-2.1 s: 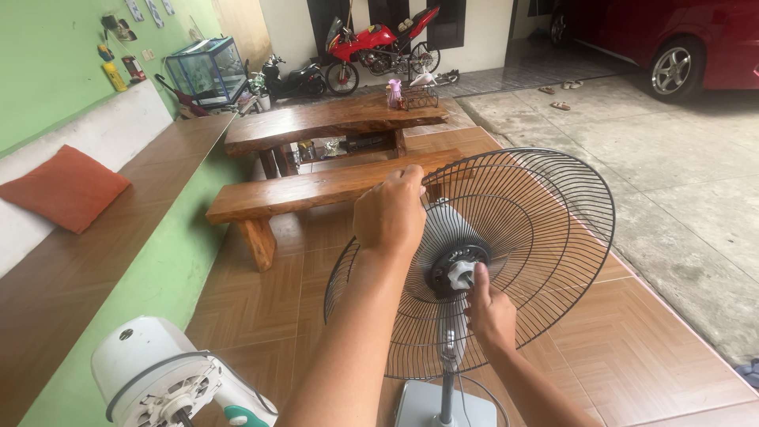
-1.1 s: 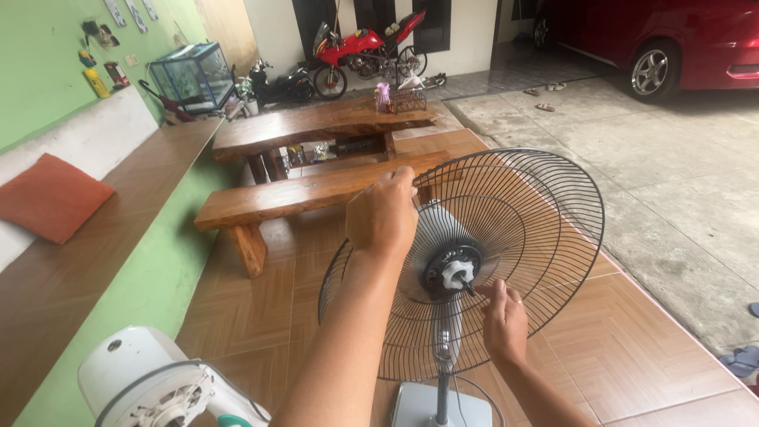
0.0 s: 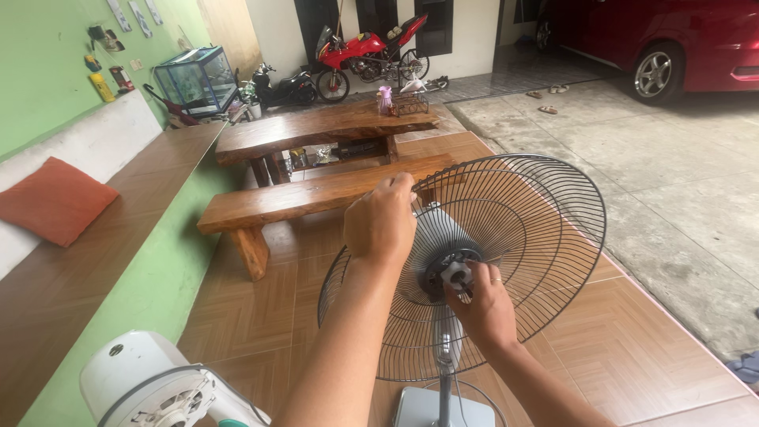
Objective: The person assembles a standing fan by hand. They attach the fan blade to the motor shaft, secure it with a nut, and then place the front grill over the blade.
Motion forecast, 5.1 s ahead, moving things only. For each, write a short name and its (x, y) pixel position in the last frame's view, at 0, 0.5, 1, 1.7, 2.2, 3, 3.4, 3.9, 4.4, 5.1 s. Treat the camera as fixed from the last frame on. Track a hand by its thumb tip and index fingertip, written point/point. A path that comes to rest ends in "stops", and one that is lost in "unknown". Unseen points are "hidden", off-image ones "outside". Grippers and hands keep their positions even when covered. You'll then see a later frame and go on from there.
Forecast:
right hand: (449, 288)/(470, 264) (448, 284)/(474, 266) (448, 283)/(474, 269) (445, 291)/(472, 259) (448, 276)/(475, 272) (450, 275)/(479, 277) (447, 280)/(468, 257) (443, 281)/(481, 258) (446, 262)/(473, 265) (448, 285)/(464, 261)

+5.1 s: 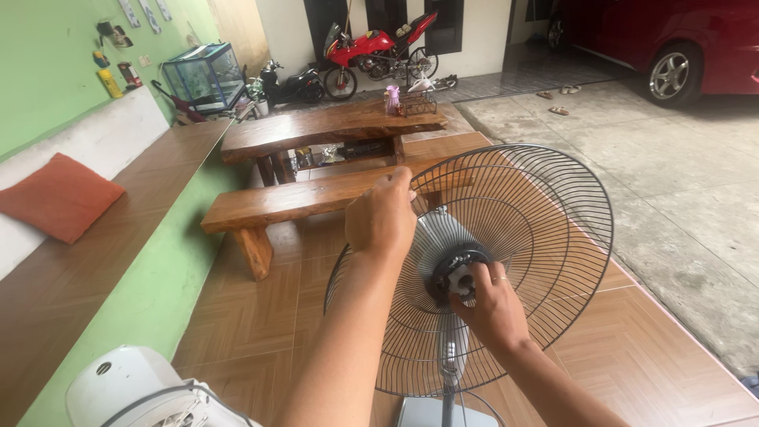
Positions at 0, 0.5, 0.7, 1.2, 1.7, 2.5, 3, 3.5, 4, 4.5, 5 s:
left hand: (407, 192)/(403, 184) (405, 193)/(405, 184) (404, 192)/(405, 184) (402, 192)/(404, 183) (404, 191)/(403, 183) (403, 192)/(403, 183) (402, 192)/(404, 183) (402, 193)/(403, 184) (405, 193)/(403, 185) (427, 213)/(451, 193) (438, 274)/(449, 241)
right hand: (455, 297)/(471, 272) (454, 275)/(480, 289) (465, 257)/(460, 302) (451, 300)/(473, 262) (448, 280)/(476, 276) (452, 281)/(483, 279) (455, 296)/(470, 259) (451, 277)/(480, 271) (455, 292)/(470, 277) (452, 282)/(473, 268) (451, 289)/(468, 274)

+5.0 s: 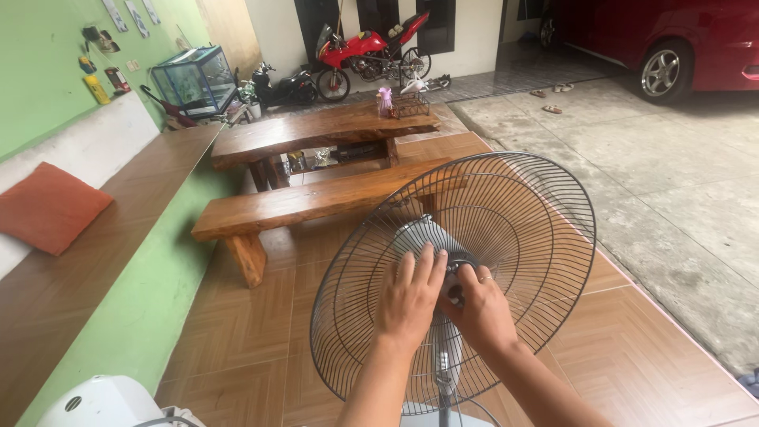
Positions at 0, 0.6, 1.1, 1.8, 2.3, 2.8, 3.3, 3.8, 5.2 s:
left hand: (429, 284)/(440, 250) (420, 290)/(444, 267) (417, 292)/(433, 272) (421, 302)/(424, 299) (421, 321)/(424, 292) (415, 319)/(427, 287) stops
right hand: (443, 300)/(460, 283) (441, 297)/(461, 281) (441, 287)/(467, 286) (458, 275)/(462, 296) (471, 282)/(474, 275) (453, 296)/(448, 272) (439, 295)/(468, 275) (473, 286)/(447, 260) (447, 295)/(459, 266)

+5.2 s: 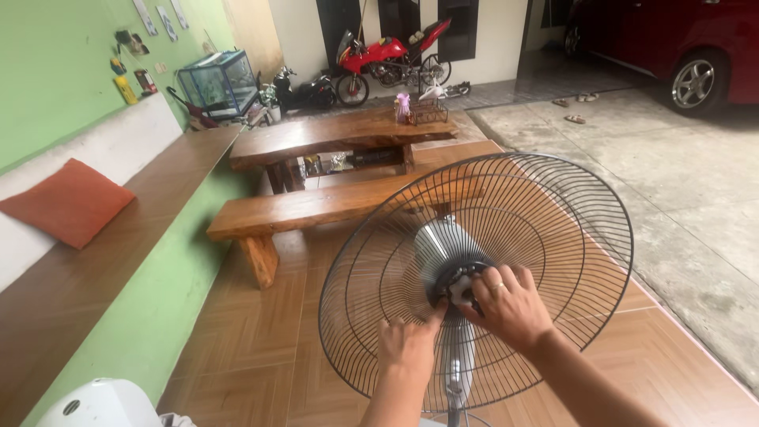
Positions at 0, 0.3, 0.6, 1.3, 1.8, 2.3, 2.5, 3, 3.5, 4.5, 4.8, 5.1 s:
black wire fan grille: (472, 280) (473, 278) (471, 277) (471, 274) (473, 274) (476, 271) (477, 274) (479, 270) (477, 271) (477, 267) (479, 268) (475, 256)
gray plastic lock nut: (465, 291) (467, 290) (464, 286) (461, 287) (463, 290) (468, 284) (469, 288) (471, 285) (472, 284) (467, 281) (469, 281) (466, 272)
left hand: (424, 334)/(443, 302) (425, 329)/(446, 296) (423, 330)/(443, 291) (426, 333)/(443, 295) (423, 333)/(444, 295) (419, 333)/(444, 295) (422, 332)/(445, 293) (423, 329)/(448, 294) (426, 325)/(449, 292) (426, 326)/(449, 291) (426, 326)/(448, 292) (429, 313)/(448, 285)
right hand: (463, 309)/(476, 279) (460, 303)/(485, 286) (485, 304)/(472, 261) (496, 282)/(469, 275) (487, 283)/(480, 278) (466, 304)/(492, 291) (470, 308)/(487, 276) (463, 302)/(491, 282) (459, 298)/(493, 282) (467, 298)/(479, 273) (468, 298)/(486, 273) (465, 289)/(482, 265)

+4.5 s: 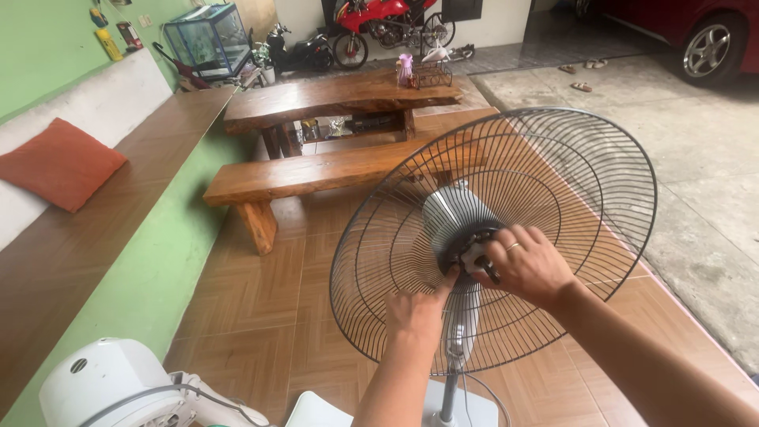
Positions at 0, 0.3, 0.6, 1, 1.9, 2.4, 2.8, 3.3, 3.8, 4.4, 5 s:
black wire fan grille: (486, 243) (488, 244) (484, 232) (487, 229) (484, 220) (473, 217) (475, 218) (470, 231) (473, 242) stops
gray plastic lock nut: (476, 257) (478, 258) (475, 248) (478, 248) (471, 246) (462, 251) (466, 251) (460, 262) (461, 271) (459, 259) (462, 256)
left hand: (431, 303)/(455, 267) (431, 303)/(454, 268) (434, 289)/(454, 261) (435, 283)/(452, 259) (435, 300)/(443, 251) (432, 317)/(434, 257) (433, 297)/(433, 255) (426, 313)/(426, 269) (427, 323)/(429, 274) (425, 314)/(430, 265) (434, 320)/(431, 267)
right hand: (475, 275)/(489, 249) (476, 275)/(497, 250) (473, 266)/(493, 241) (474, 265)/(494, 240) (476, 271)/(482, 233) (464, 274)/(478, 242) (462, 270)/(479, 238) (460, 286)/(480, 257) (459, 289)/(483, 266) (452, 279)/(484, 256) (447, 271)/(481, 249)

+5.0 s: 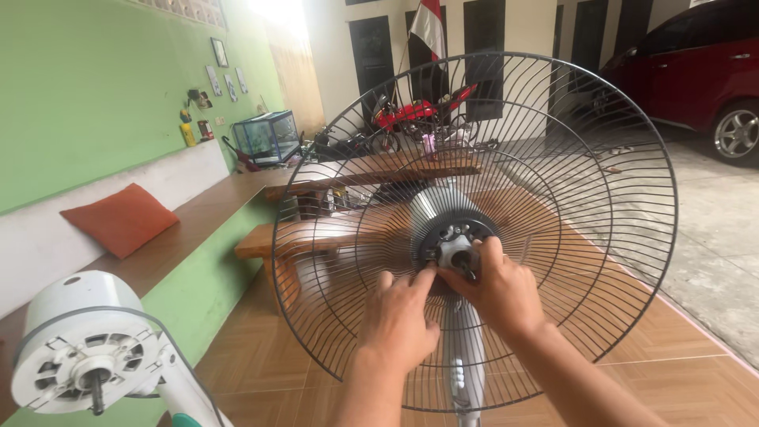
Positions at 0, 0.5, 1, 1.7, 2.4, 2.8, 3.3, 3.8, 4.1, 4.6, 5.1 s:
black wire fan grille: (468, 235) (462, 240) (463, 255) (467, 256) (447, 232) (450, 227) (452, 226) (449, 226) (450, 227) (450, 236) (448, 238)
gray plastic lock nut: (458, 255) (452, 257) (455, 268) (457, 268) (449, 254) (444, 251) (443, 250) (441, 252) stops
left hand: (428, 324)/(426, 265) (397, 284)/(415, 240) (367, 163)/(361, 125) (362, 157)/(366, 104) (415, 260)/(422, 201) (416, 263)/(425, 206) (415, 264)/(420, 200) (420, 264)/(424, 197) (420, 266)/(424, 195) (406, 272)/(423, 205) (415, 276)/(419, 207)
right hand: (442, 269)/(478, 249) (467, 295)/(469, 239) (475, 285)/(456, 249) (468, 286)/(461, 249) (470, 281)/(451, 234) (464, 278)/(440, 226) (462, 280)/(462, 241) (455, 276)/(456, 241) (451, 278)/(460, 243) (440, 274)/(459, 242) (453, 288)/(448, 237)

